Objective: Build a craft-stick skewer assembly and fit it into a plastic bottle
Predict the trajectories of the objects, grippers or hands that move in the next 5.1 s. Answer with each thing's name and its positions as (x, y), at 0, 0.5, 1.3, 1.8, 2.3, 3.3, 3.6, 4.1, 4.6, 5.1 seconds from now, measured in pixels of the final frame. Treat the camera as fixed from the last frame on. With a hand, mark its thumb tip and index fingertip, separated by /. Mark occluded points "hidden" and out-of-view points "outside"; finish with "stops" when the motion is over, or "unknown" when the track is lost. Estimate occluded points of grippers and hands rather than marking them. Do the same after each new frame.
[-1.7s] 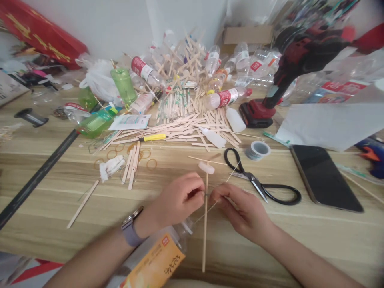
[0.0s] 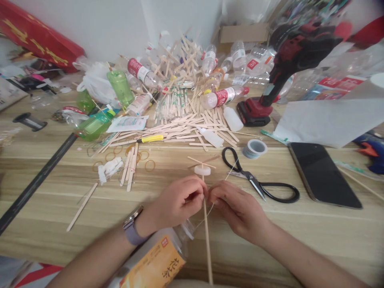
thin pale string: (213, 204) (213, 204) (214, 207) (213, 206) (210, 203) (204, 201) stops
left hand: (200, 196)/(201, 204) (203, 194)/(204, 204) (204, 196)/(200, 202) (205, 197)/(201, 194) (201, 201)/(210, 203) (202, 200)/(200, 202) stops
right hand: (216, 198)/(214, 207) (219, 196)/(214, 205) (218, 199)/(213, 206) (219, 198)/(214, 206) (215, 197)/(211, 206) (209, 198)/(202, 199) (207, 199)/(201, 199) (209, 196)/(205, 202) (204, 193)/(201, 201) (206, 194)/(204, 203)

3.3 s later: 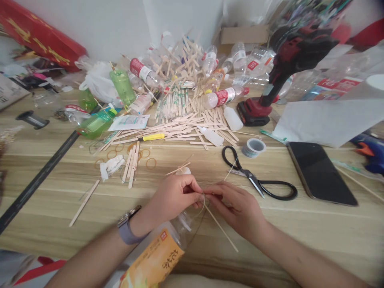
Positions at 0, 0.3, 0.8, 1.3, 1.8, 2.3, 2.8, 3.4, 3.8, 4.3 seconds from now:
left hand: (202, 197)/(200, 198) (198, 196)/(199, 199) (200, 196)/(201, 199) (198, 194)/(199, 200) (198, 194)/(199, 200) (199, 196)/(199, 197) (196, 196)/(196, 200) (198, 196)/(197, 201) (199, 195)/(198, 208) (200, 196)/(198, 209)

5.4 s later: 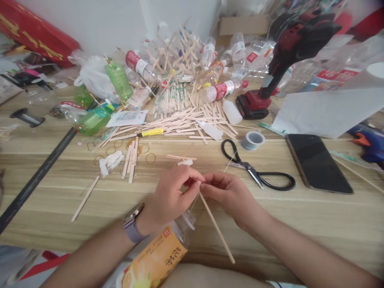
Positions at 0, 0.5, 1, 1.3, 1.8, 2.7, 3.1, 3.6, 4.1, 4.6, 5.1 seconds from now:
wooden skewer with white cap and craft-stick rotor: (203, 199) (203, 201) (204, 203) (206, 206) (201, 203) (204, 202) (202, 203) (198, 200) (204, 199) (211, 197) (223, 194)
thin pale string: (199, 189) (197, 188) (197, 191) (198, 192) (198, 190) (196, 186) (190, 188) (190, 183) (193, 180) stops
left hand: (195, 181)/(202, 185) (196, 182)/(202, 187) (197, 185)/(200, 195) (196, 186)/(199, 195) (198, 186)/(194, 184) (197, 185)/(201, 190) (202, 188)/(198, 195) (206, 182)/(197, 191) (202, 178)/(198, 187) (202, 179)/(200, 188) (205, 179)/(198, 182)
right hand: (196, 186)/(196, 185) (197, 184)/(196, 186) (199, 185)/(197, 188) (199, 188)/(201, 193) (207, 188)/(202, 192) (210, 186)/(205, 191) (204, 187)/(199, 188) (201, 188)/(200, 186) (211, 178)/(211, 187) (209, 172)/(209, 182) (213, 169)/(215, 179)

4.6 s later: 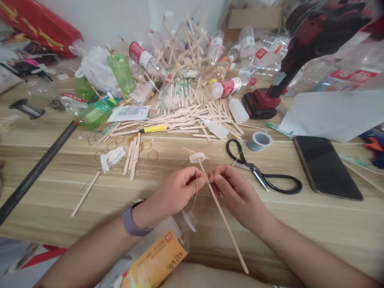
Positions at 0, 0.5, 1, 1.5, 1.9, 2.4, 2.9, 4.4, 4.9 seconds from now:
wooden skewer with white cap and craft-stick rotor: (215, 198) (229, 196) (233, 203) (219, 207) (219, 209) (218, 207) (216, 203) (214, 198) (211, 193)
thin pale string: (199, 182) (200, 180) (199, 181) (204, 189) (205, 190) (205, 190) (203, 187) (211, 181) (208, 177)
left hand: (206, 179)/(204, 188) (211, 179)/(203, 183) (210, 181)/(202, 183) (211, 185)/(209, 194) (208, 189)/(210, 196) (206, 189)/(209, 197) (204, 187)/(206, 194) (208, 186)/(207, 190) (207, 182)/(202, 189)
right hand: (214, 172)/(214, 183) (219, 170)/(221, 180) (222, 179)/(224, 185) (218, 188)/(220, 198) (217, 190)/(220, 200) (216, 189)/(217, 200) (216, 187)/(216, 195) (218, 177)/(219, 185) (213, 171)/(215, 177)

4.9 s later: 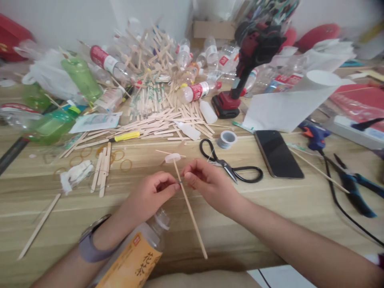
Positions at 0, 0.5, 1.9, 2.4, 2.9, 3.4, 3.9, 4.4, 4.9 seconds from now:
left hand: (180, 185)/(177, 193) (182, 183)/(180, 190) (172, 189)/(180, 186) (175, 184)/(175, 186) (179, 184)/(178, 187) (181, 182)/(179, 187) (180, 180)/(180, 184) (180, 179)/(182, 182) (171, 179)/(178, 179)
right hand: (183, 174)/(186, 179) (186, 171)/(188, 176) (186, 175)/(186, 182) (184, 177)/(181, 183) (182, 177)/(179, 184) (180, 177)/(175, 182) (183, 183)/(180, 187) (180, 182)/(180, 187) (183, 179)/(186, 188)

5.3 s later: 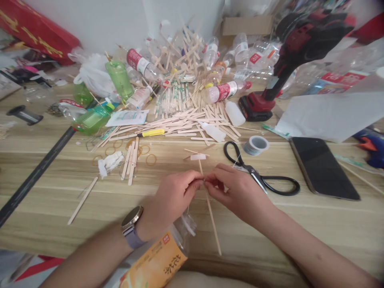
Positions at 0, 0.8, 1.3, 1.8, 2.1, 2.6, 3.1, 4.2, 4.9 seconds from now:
wooden skewer with white cap and craft-stick rotor: (207, 195) (208, 196) (210, 199) (207, 196) (206, 196) (205, 201) (210, 200) (204, 204) (203, 203)
thin pale string: (203, 182) (203, 185) (205, 185) (204, 185) (203, 185) (203, 189) (205, 186) (202, 189) (202, 189)
left hand: (199, 181)/(205, 182) (202, 184)/(201, 189) (204, 184)/(204, 188) (201, 188)/(202, 193) (201, 187)/(202, 191) (200, 189)/(199, 193) (203, 188)/(203, 192) (200, 193)/(200, 195) (199, 192)/(199, 194)

